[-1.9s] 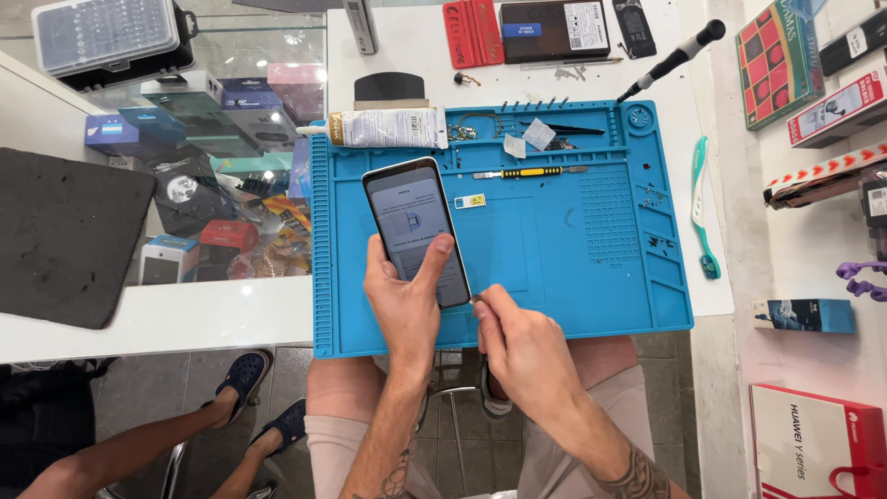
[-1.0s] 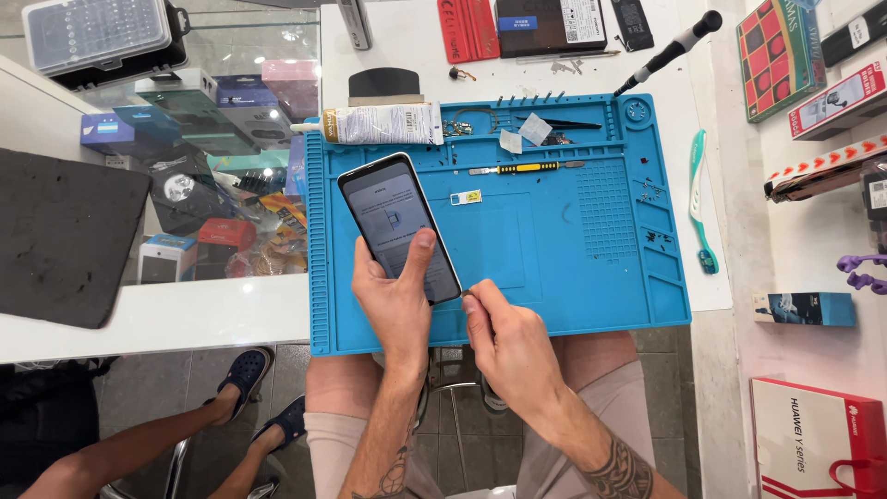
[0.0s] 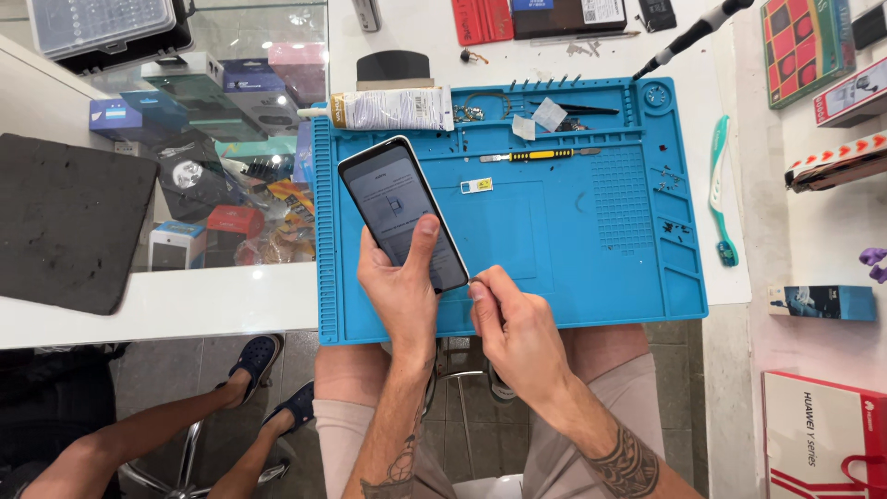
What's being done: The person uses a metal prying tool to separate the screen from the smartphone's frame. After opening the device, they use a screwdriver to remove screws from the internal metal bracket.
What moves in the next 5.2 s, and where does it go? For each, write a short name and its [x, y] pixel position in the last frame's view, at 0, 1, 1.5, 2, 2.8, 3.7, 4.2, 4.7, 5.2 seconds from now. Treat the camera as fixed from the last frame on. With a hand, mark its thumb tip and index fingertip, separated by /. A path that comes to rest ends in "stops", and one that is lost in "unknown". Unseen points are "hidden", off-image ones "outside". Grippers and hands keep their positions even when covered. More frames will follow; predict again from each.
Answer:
black smartphone: [402, 215] [423, 231] [469, 273] [428, 258] [426, 255] [436, 254] stops
flat metal prying tool: [473, 281] [525, 256] [531, 267] [484, 288] [478, 284] [487, 272] [488, 271] stops
left hand: [424, 214]/[404, 203] [442, 245]/[372, 210] [514, 332]/[471, 225] [429, 214]/[425, 215] [435, 216]/[421, 211] [458, 218]/[425, 245] [463, 217]/[436, 230] [466, 218]/[431, 243] [471, 212]/[438, 223]
right hand: [478, 288]/[472, 307] [487, 262]/[496, 270] [510, 280]/[506, 267] [485, 300]/[483, 304] [486, 297]/[482, 298] [494, 281]/[492, 288] [494, 280]/[494, 284] [497, 281]/[499, 288] [495, 272]/[492, 285]

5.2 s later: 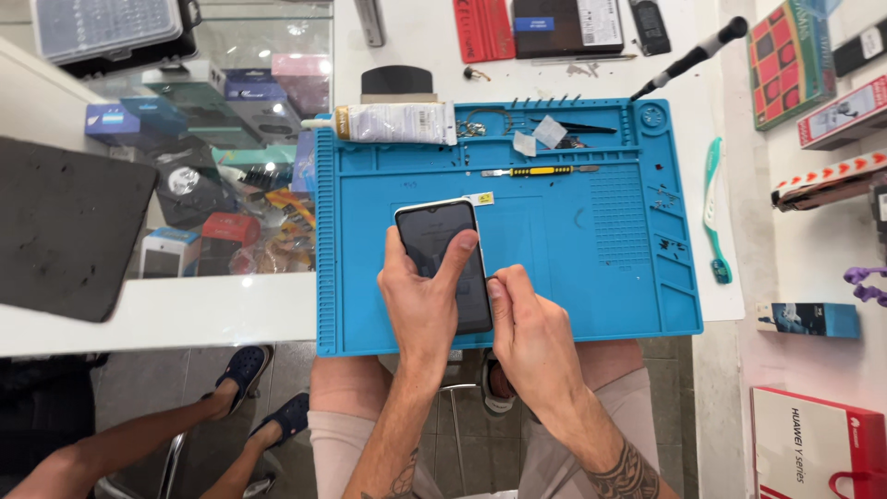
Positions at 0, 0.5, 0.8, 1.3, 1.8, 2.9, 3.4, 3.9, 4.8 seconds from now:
black smartphone: [443, 266] [443, 269] [445, 268] [450, 269] [456, 273] [464, 271] [467, 274] [471, 268] [469, 280]
flat metal prying tool: [491, 279] hidden hidden hidden hidden hidden [515, 231] [526, 265] [524, 274]
left hand: [474, 226]/[440, 237] [470, 237]/[440, 239] [477, 233]/[442, 237] [477, 237]/[417, 227] [491, 242]/[446, 270] [502, 249]/[450, 269] [503, 255]/[455, 267] [512, 267]/[461, 259] [509, 274]/[445, 282]
right hand: [496, 286]/[492, 299] [489, 276]/[487, 282] [498, 270]/[490, 282] [501, 259]/[496, 269] [509, 248]/[499, 262] [522, 232]/[517, 255] [522, 239]/[520, 256] [536, 267]/[524, 288] [532, 278]/[534, 292]

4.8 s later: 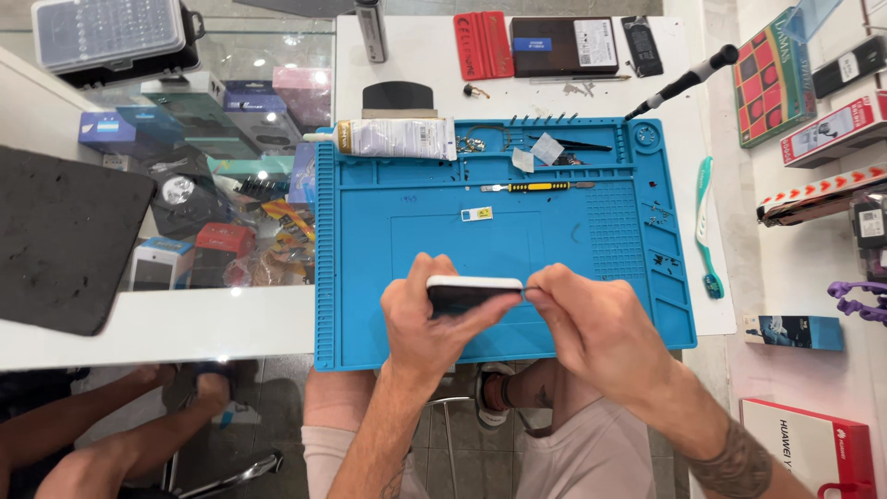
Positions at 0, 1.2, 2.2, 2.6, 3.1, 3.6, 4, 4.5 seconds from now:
black smartphone: [471, 295] [522, 330] [526, 322] [524, 321] [532, 315] [540, 315] [550, 317] [545, 310]
left hand: [511, 290]/[447, 297] [567, 336]/[491, 329] [567, 332]/[490, 324] [567, 323]/[504, 319] [576, 319]/[513, 315] [584, 321]/[521, 315] [596, 327]/[527, 320] [593, 326]/[547, 275]
right hand: [533, 294]/[535, 307] [632, 336]/[621, 353] [587, 342]/[611, 343] [588, 316]/[591, 337] [587, 306]/[592, 327] [586, 326]/[614, 339] [600, 317]/[622, 334] [590, 310]/[619, 322]

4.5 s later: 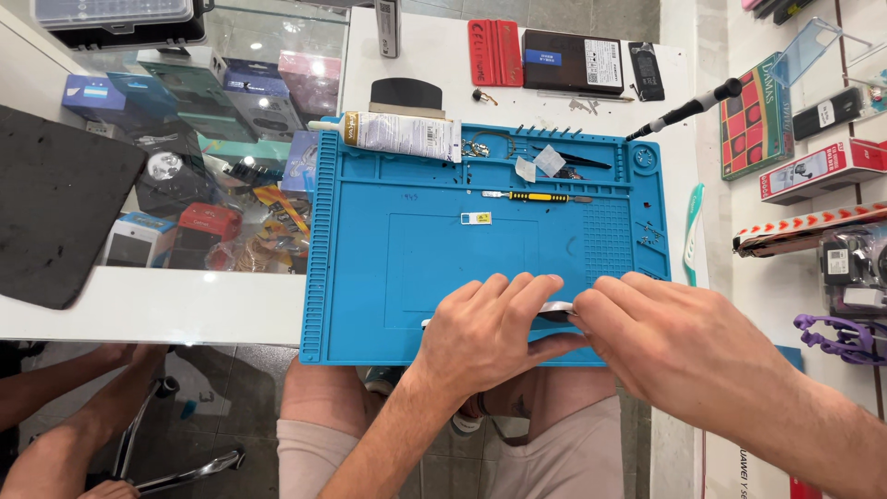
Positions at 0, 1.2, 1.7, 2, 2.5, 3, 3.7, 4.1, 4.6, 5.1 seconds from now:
black smartphone: [543, 317] [524, 318] [528, 318] [529, 319] [530, 317] [531, 318] [494, 299] [478, 288] [460, 280] [455, 244]
white phone back cover: hidden hidden hidden hidden hidden hidden hidden [481, 289] [463, 284] [452, 280]
flat metal prying tool: hidden hidden hidden hidden hidden hidden [607, 294] [539, 263] [527, 246] [517, 231]
left hand: [588, 337]/[549, 283] [519, 324]/[489, 325] [521, 327]/[491, 327] [524, 321]/[492, 330] [495, 307]/[491, 335] [522, 324]/[494, 327] [516, 254]/[502, 268] [502, 239]/[522, 249] [482, 232]/[514, 228] [453, 223]/[502, 229]
right hand: [587, 322]/[614, 336] [574, 325]/[570, 328] [572, 323]/[569, 326] [568, 328]/[583, 333] [588, 306]/[595, 327] [607, 321]/[579, 323] [563, 326]/[569, 249] [505, 268]/[523, 213] [475, 274]/[500, 210] [459, 273]/[486, 209]

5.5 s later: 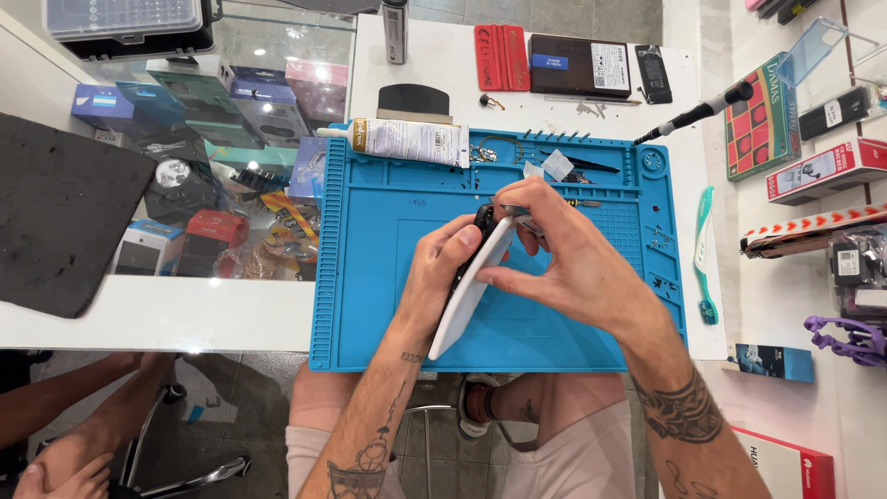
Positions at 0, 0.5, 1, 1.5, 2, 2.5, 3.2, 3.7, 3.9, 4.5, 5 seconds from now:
black smartphone: [475, 243] [456, 204] [393, 210] [418, 281] [460, 292] [446, 296] stops
white phone back cover: [473, 287] [461, 284] [436, 266] [536, 266] [534, 263] [552, 279] stops
flat metal prying tool: [523, 218] [520, 230] [489, 253] [510, 259] [528, 263] [592, 240] stops
black and white screwdriver: [696, 114] [696, 114] [696, 114] [696, 114] [696, 114] [696, 114] [674, 112] [769, 100] [761, 108] [665, 127] [654, 169]
left hand: [476, 229]/[508, 233] [440, 217]/[490, 227] [379, 228]/[435, 200] [362, 243]/[427, 202] [419, 234]/[462, 263] [427, 241]/[432, 244] [456, 252]/[423, 239] [447, 254]/[421, 237] [445, 254]/[423, 240] [441, 256]/[426, 242] [473, 274]/[476, 266]
right hand: [478, 274]/[497, 218] [456, 278]/[496, 187] [426, 310]/[481, 237] [536, 307]/[567, 252] [541, 283]/[535, 266] [672, 172]/[683, 198] [632, 146]/[627, 146] [691, 119]/[685, 117] [684, 144]/[684, 151] [658, 161]/[667, 165] [618, 193]/[621, 191]

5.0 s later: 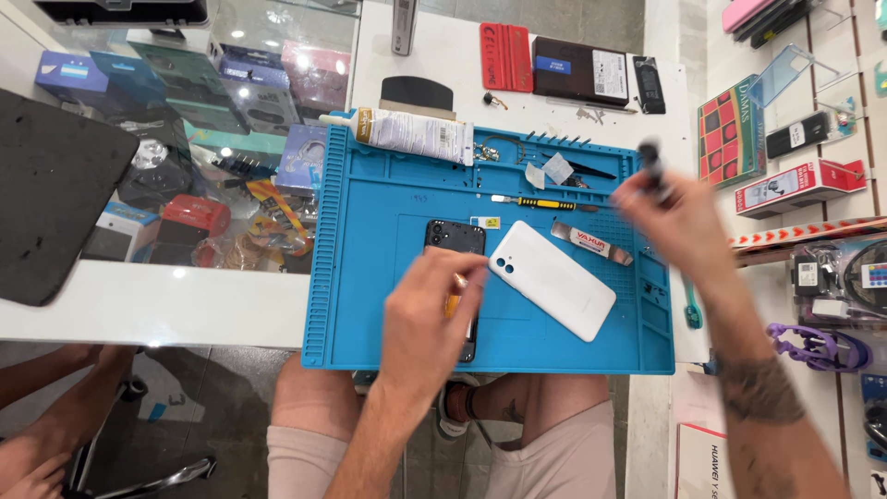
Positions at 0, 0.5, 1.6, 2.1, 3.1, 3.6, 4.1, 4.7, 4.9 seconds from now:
black and white screwdriver: [654, 177] [559, 250] [573, 297] [573, 295] [576, 288] [577, 292] [578, 287] [529, 240] [525, 240]
left hand: [481, 273]/[484, 265] [494, 283]/[500, 281] [480, 281]/[475, 279] [479, 282]/[477, 280] [485, 285]/[481, 282] [484, 285]/[479, 282] [485, 288]/[475, 261] [446, 276]/[466, 260] [449, 274]/[464, 262]
right hand: [616, 198]/[619, 197] [502, 275]/[499, 276] [495, 286]/[500, 275] [492, 287]/[498, 277] [499, 283]/[502, 276] [502, 288]/[504, 282] [498, 280]/[502, 276] [485, 263]/[493, 262] [486, 266]/[492, 264]

